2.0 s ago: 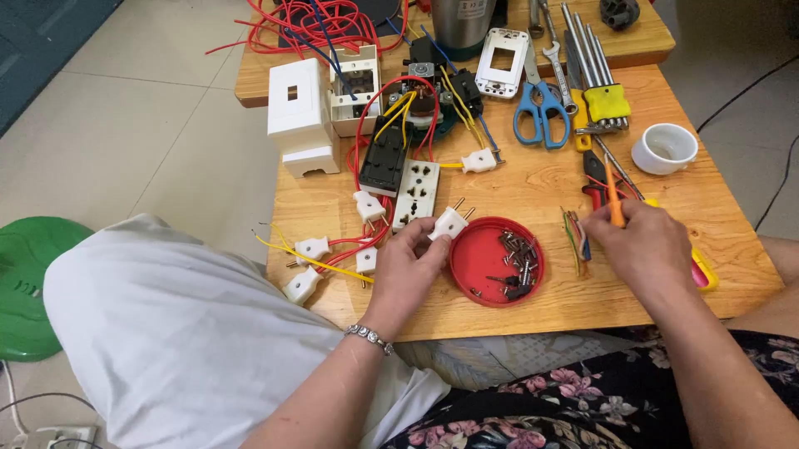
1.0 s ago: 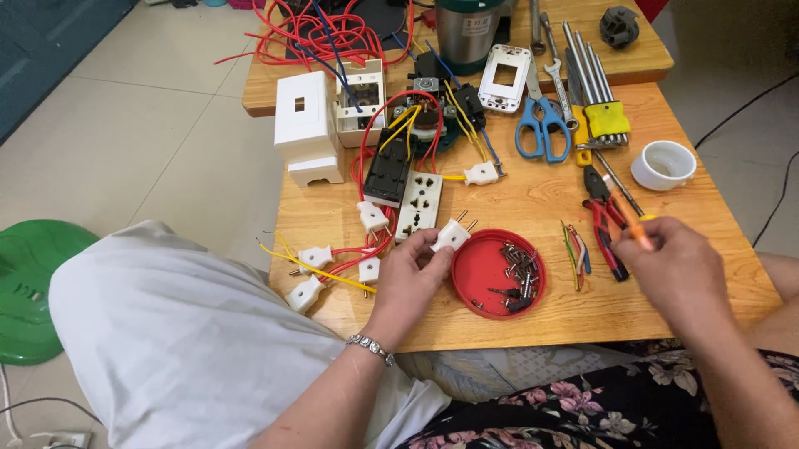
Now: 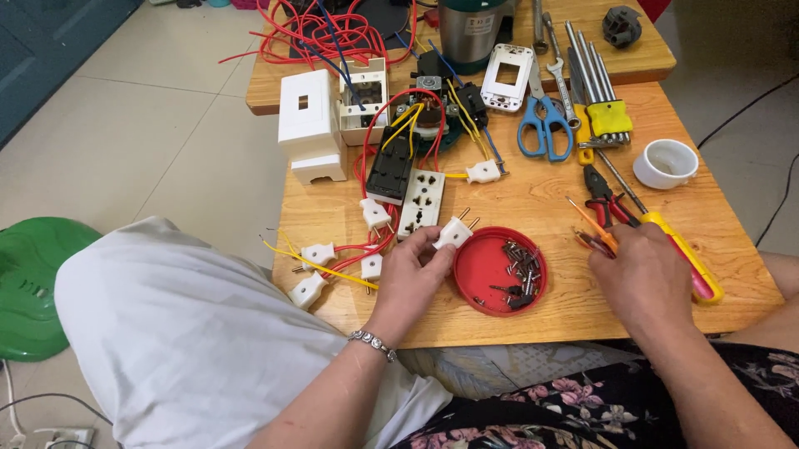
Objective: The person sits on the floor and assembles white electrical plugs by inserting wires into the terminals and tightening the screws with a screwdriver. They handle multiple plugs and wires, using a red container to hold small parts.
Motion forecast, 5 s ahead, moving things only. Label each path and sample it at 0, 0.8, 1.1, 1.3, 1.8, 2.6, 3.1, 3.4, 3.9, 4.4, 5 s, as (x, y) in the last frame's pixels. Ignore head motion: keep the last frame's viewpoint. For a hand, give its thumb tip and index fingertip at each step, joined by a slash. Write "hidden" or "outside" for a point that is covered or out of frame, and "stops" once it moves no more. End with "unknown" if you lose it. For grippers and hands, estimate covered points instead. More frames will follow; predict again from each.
white plug with yellow wires: (454, 234) (453, 233) (452, 233) (454, 232) (453, 232) (455, 233) (455, 234) (456, 232) (456, 233) (453, 232) (469, 225)
small orange screwdriver: (598, 229) (509, 246) (492, 253) (521, 247) (527, 251) (560, 232) (555, 239) (565, 230) (573, 232) (570, 226) (530, 230)
round red container of screws: (499, 271) (499, 271) (499, 271) (499, 271) (497, 269) (510, 269) (510, 267) (524, 244) (521, 244) (508, 268) (508, 268)
bunch of short wire scraps: (591, 244) (618, 263) stops
left hand: (449, 251)/(443, 235) (446, 249)/(445, 236) (445, 251)/(445, 237) (447, 250)/(446, 236) (447, 250)/(446, 236) (450, 248)/(444, 234) (449, 250)/(447, 235) (450, 248)/(445, 235) (450, 250)/(447, 235) (449, 249)/(446, 234) (462, 239)/(461, 224)
right hand: (600, 257)/(613, 241) (517, 281)/(501, 260) (507, 293)/(492, 266) (529, 275)/(515, 262) (542, 282)/(531, 255) (552, 256)/(546, 246) (552, 261)/(552, 260) (560, 254)/(555, 257) (565, 255)/(565, 257) (560, 243)/(563, 248) (539, 247)/(541, 253)

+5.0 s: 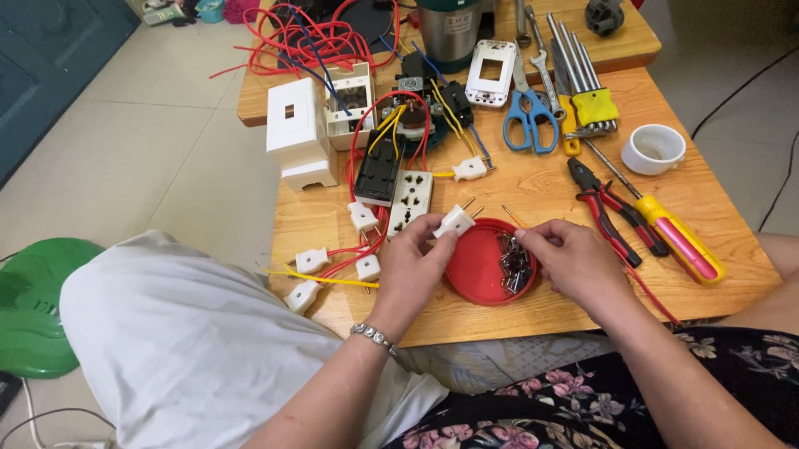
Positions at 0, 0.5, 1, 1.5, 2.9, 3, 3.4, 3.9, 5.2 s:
white plug with yellow wires: (456, 222) (457, 220) (457, 222) (457, 222) (467, 235) (467, 234) (469, 225) (466, 232) (440, 216)
small orange screwdriver: (518, 223) (526, 231) (488, 248) (489, 252) (483, 252) (488, 255) (515, 277) (489, 254) (537, 243)
left hand: (450, 236)/(449, 221) (452, 236)/(451, 225) (451, 235)/(449, 225) (453, 237)/(448, 224) (460, 249)/(453, 235) (458, 249)/(452, 234) (460, 241)/(453, 224) (457, 249)/(452, 233) (438, 228)/(437, 225)
right hand: (526, 240)/(531, 246) (531, 253)/(529, 237) (506, 271)/(497, 250) (501, 264)/(488, 253) (506, 280)/(498, 253) (504, 281)/(496, 256) (516, 266)/(500, 257) (505, 274)/(497, 258) (638, 226)/(646, 203)

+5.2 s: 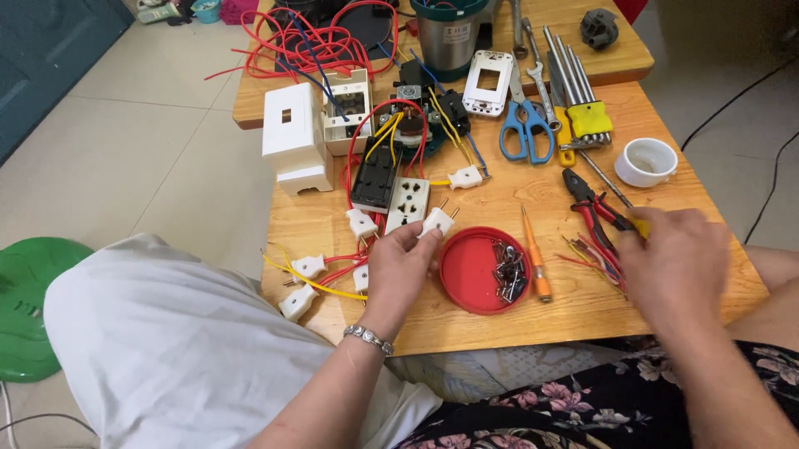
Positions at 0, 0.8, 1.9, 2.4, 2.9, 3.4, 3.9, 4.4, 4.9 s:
white plug with yellow wires: (437, 223) (441, 224) (435, 220) (428, 221) (423, 219) (429, 214) (440, 221) (442, 220) (452, 232)
large yellow and red screwdriver: (640, 222) (677, 240) (585, 308) (577, 303) (578, 288) (588, 291) (592, 307) (629, 266) (677, 241)
left hand: (436, 236)/(434, 232) (437, 239)/(431, 227) (435, 233)/(428, 222) (428, 233)/(425, 221) (420, 231)/(416, 222) (428, 228)/(420, 218) (439, 237)/(429, 224) (438, 236)/(431, 223) (450, 248)/(441, 232)
right hand: (632, 236)/(640, 214) (691, 261)/(706, 250) (595, 330)/(578, 307) (584, 319)/(560, 301) (576, 320)/(567, 267) (600, 311)/(587, 282) (608, 304)/(590, 328) (642, 276)/(619, 253) (670, 251)/(698, 238)

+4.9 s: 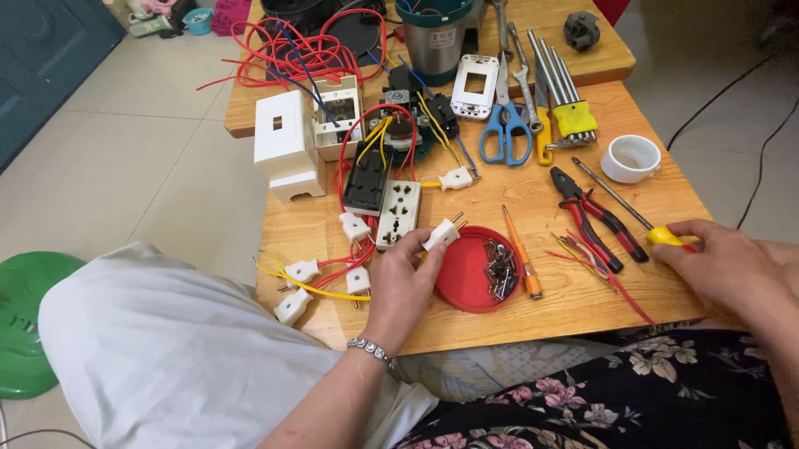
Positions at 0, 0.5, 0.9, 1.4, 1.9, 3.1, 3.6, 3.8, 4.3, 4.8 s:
small orange screwdriver: (522, 253) (522, 253) (528, 244) (515, 274) (466, 268) (470, 265) (471, 264) (475, 268) (471, 265) (471, 263)
large yellow and red screwdriver: (663, 238) (652, 238) (641, 238) stops
right hand: (658, 248)/(684, 235) (581, 237)/(598, 233) (531, 262)/(544, 266) (530, 271)/(511, 258) (492, 283)/(480, 279) (493, 285)/(479, 270) (493, 283)/(482, 267) (500, 275)/(483, 272) (496, 281)/(484, 272) (494, 283)/(485, 265)

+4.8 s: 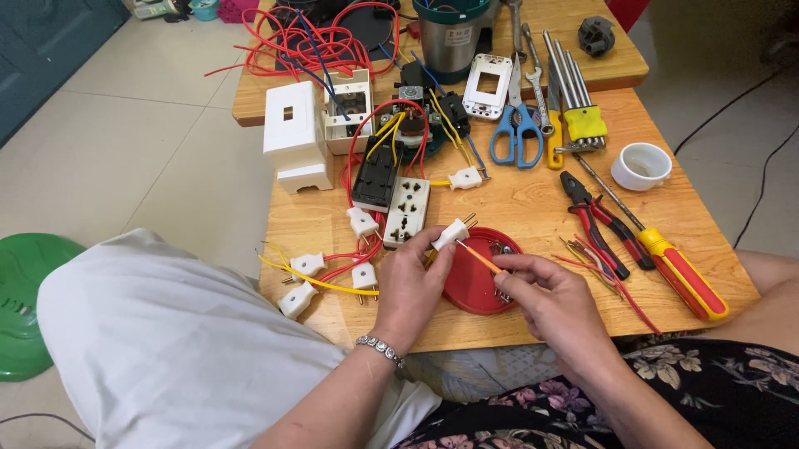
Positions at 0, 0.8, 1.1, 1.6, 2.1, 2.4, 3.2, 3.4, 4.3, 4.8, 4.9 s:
small orange screwdriver: (484, 261) (483, 263) (487, 266) (487, 267) (484, 269) (486, 269) (486, 263) (484, 264) (483, 271) (486, 269) (490, 276)
right hand: (503, 282)/(494, 263) (504, 281)/(489, 267) (503, 288)/(491, 266) (510, 282)/(492, 278) (503, 288)/(491, 277) (510, 281)/(491, 277) (505, 284)/(493, 271) (503, 285)/(490, 271) (498, 294)/(486, 275) (500, 292)/(492, 270) (511, 279)/(487, 277)

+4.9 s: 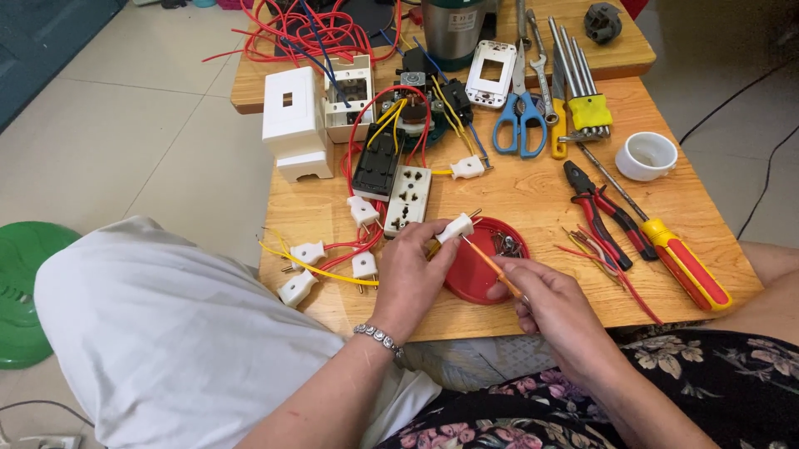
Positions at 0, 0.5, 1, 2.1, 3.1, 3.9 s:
right hand: (513, 268)/(489, 267) (502, 284)/(491, 265) (501, 283)/(491, 262) (503, 281)/(492, 267) (512, 284)/(500, 263) (520, 289)/(511, 277)

